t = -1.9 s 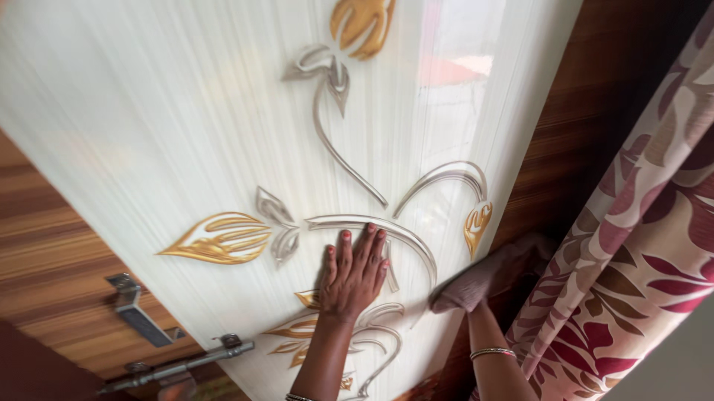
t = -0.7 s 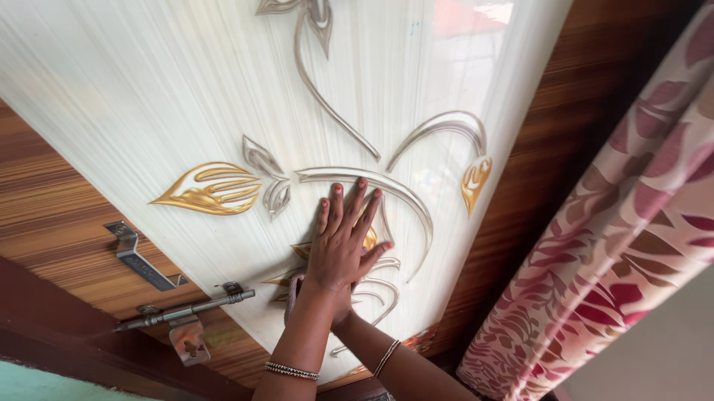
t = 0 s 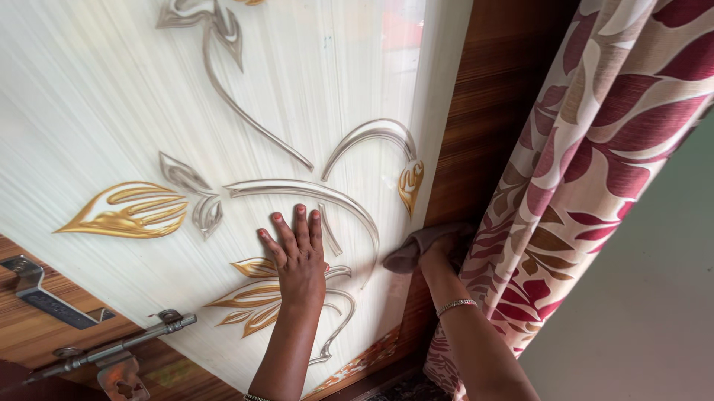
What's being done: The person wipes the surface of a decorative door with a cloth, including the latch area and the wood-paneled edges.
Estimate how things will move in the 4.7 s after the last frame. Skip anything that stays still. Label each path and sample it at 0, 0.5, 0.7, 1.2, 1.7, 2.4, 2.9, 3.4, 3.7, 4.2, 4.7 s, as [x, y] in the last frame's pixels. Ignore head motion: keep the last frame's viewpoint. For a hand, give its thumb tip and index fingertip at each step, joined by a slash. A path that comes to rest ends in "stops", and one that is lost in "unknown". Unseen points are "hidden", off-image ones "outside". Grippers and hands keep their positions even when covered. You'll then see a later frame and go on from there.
mauve cleaning cloth: [424, 245] [405, 264] [376, 283] [293, 302] [129, 207] [162, 255] [268, 284] [221, 339] [198, 358] [210, 357] outside
metal door latch hasp: [123, 380] [123, 380] [123, 380] [123, 380] [123, 380] [114, 378] [108, 377] [119, 395] [108, 392] [122, 380] [122, 380]
left hand: [324, 264]/[313, 211] [325, 260]/[310, 210] [326, 272]/[315, 218] [83, 303]/[42, 265] [42, 301]/[42, 298] [49, 314]/[37, 321] [86, 389]/[59, 380] outside outside outside outside
right hand: [447, 225]/[455, 225] [409, 256]/[413, 261] [389, 271]/[393, 276] [316, 291]/[331, 296] [89, 207]/[139, 177] [128, 285]/[141, 251] [242, 302]/[250, 278] [201, 360]/[202, 337] [171, 372]/[177, 348] [207, 367]/[180, 365] outside/[71, 388]

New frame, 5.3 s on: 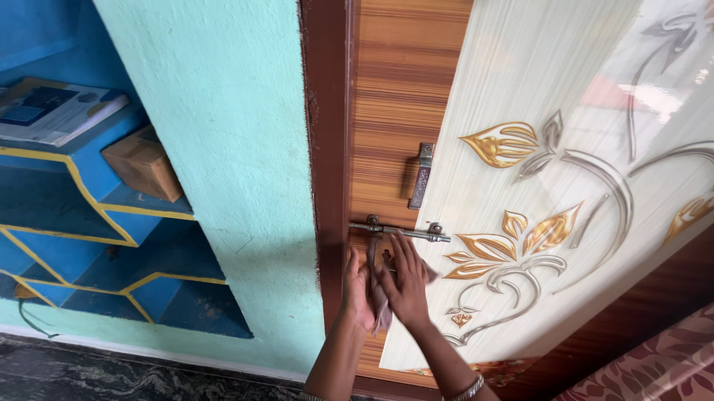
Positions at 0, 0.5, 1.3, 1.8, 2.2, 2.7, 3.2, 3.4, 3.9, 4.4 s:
mauve cleaning cloth: [386, 284] [440, 270] [387, 234] [388, 300] [395, 226] [404, 231] [368, 223] [385, 228] [460, 225] [424, 161]
metal door latch hasp: [385, 255] [385, 255] [383, 269] [388, 255] [384, 265] [384, 256] [388, 260] [391, 262] [402, 251] [402, 251]
left hand: [350, 253]/[382, 263] [361, 262]/[385, 262] [349, 267]/[383, 259] [357, 289]/[380, 286] [377, 273]/[377, 270] [376, 267]/[374, 269] [356, 260]/[357, 256] [377, 247]/[371, 239] [396, 206]/[397, 195] [390, 203]/[392, 190]
right hand: [378, 270]/[389, 238] [439, 285]/[450, 263] [389, 244]/[390, 231] [383, 313]/[382, 302] [401, 228]/[403, 214] [416, 239]/[411, 222] [373, 243]/[363, 224] [394, 249]/[381, 234] [463, 233]/[462, 223] [412, 167]/[441, 149]

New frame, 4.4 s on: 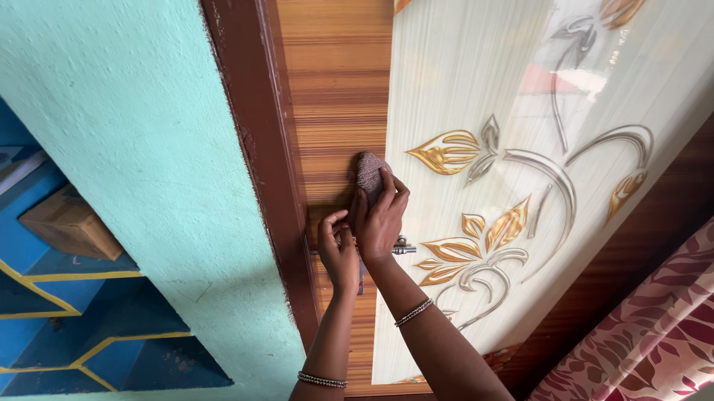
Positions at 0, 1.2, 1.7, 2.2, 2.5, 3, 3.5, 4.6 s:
mauve cleaning cloth: [370, 180] [377, 206] [385, 219] [385, 263] [387, 268] [347, 281] [388, 291] [373, 252]
left hand: [345, 226]/[345, 212] [372, 231]/[354, 215] [372, 260]/[363, 238] [349, 288]/[344, 286] [347, 291]/[344, 292] [349, 288]/[347, 289] [348, 295]/[345, 298] [360, 276]/[346, 260]
right hand: [360, 188]/[385, 167] [366, 205]/[371, 215] [388, 247]/[389, 237] [386, 278]/[402, 261] [365, 292]/[369, 268] [332, 302]/[326, 286] [393, 292]/[385, 280] [368, 266]/[350, 244]

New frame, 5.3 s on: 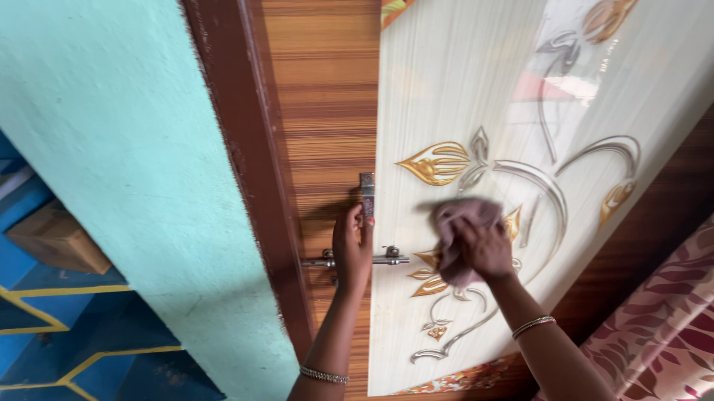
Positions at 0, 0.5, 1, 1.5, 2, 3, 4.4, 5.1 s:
mauve cleaning cloth: [466, 236] [415, 221] [398, 215] [514, 138] [327, 111] [670, 26] [454, 137] [655, 196]
left hand: [373, 219]/[362, 207] [361, 213]/[358, 209] [341, 230]/[343, 205] [332, 172]/[331, 145] [325, 142]/[305, 109] [503, 103]/[483, 64] [484, 139]/[457, 101] [493, 197]/[477, 174]
right hand: [457, 245]/[448, 225] [390, 238]/[379, 217] [373, 228]/[365, 215] [481, 127]/[493, 91] [302, 132]/[297, 87] [642, 2]/outside [437, 153]/[434, 119] [644, 185]/[676, 163]

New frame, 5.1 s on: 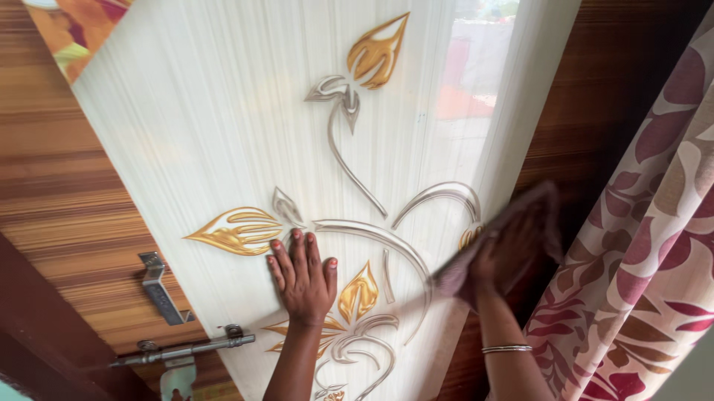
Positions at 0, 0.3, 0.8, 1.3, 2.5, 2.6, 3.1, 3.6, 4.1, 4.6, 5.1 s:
mauve cleaning cloth: [504, 243] [532, 244] [414, 307] [352, 222] [14, 158] [38, 180] [54, 112] outside outside outside outside
left hand: [330, 259]/[308, 234] [333, 257]/[309, 232] [331, 259]/[309, 234] [309, 273]/[301, 244] [113, 268]/[114, 257] [104, 274]/[120, 273] outside outside outside [4, 59]/outside [16, 62]/outside
right hand: [491, 232]/[522, 204] [531, 226]/[562, 210] [392, 301]/[407, 277] [315, 225]/[324, 184] outside outside [13, 141]/outside outside unknown

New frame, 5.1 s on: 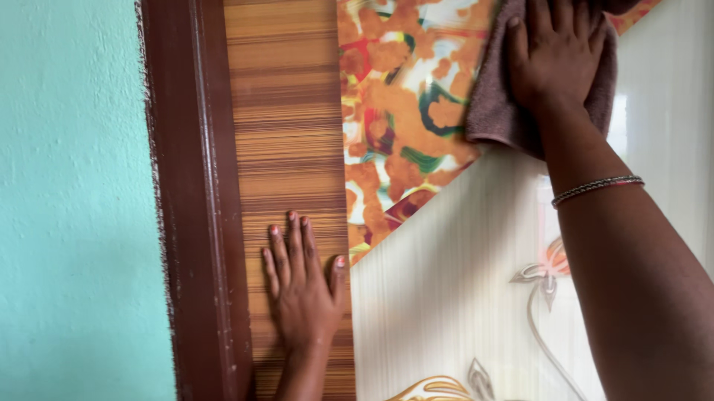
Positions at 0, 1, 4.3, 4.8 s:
mauve cleaning cloth: [541, 78] [366, 300] hidden hidden
left hand: [339, 255]/[301, 218] [367, 317]/[353, 263] [397, 91]/[364, 54] [630, 109]/[603, 61]
right hand: [514, 23]/outside [347, 312]/[333, 277] unknown

